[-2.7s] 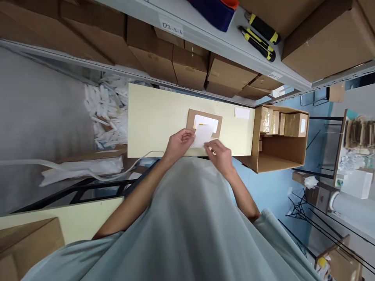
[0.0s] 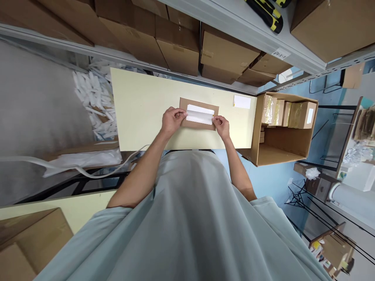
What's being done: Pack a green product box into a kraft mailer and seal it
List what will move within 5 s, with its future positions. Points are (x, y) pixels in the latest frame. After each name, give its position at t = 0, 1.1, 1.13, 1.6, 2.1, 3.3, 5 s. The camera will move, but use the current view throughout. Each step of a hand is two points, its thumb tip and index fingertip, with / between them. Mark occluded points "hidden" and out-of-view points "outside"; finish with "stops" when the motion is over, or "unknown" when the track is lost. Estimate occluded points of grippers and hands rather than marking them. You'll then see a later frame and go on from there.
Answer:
white adhesive label: (199, 117) (200, 115) (200, 115) (201, 115) (201, 114) (261, 128) hidden
taped kraft mailer box: (199, 114) (199, 114) (199, 114) (199, 114) (199, 115) (255, 137) (276, 136)
left hand: (186, 114)/(186, 114) (198, 121)/(199, 109) (197, 120)/(196, 108) (196, 117)/(196, 105) (186, 125)/(180, 115) (255, 135)/(246, 130) (273, 134)/(271, 129)
right hand: (211, 116)/(212, 120) (205, 121)/(208, 111) (207, 120)/(211, 110) (209, 119)/(212, 109) unknown

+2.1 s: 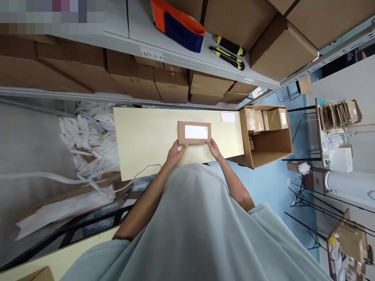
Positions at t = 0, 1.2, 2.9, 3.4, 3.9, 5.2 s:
white adhesive label: (196, 132) (248, 133) hidden hidden hidden hidden
taped kraft mailer box: (195, 133) (247, 141) (264, 138) (261, 137) (260, 137) (256, 122)
left hand: (185, 143)/(178, 136) (244, 139)/(236, 137) (259, 138)/(257, 134) (256, 136)/(255, 130) (254, 137)/(255, 130) (258, 138)/(255, 137)

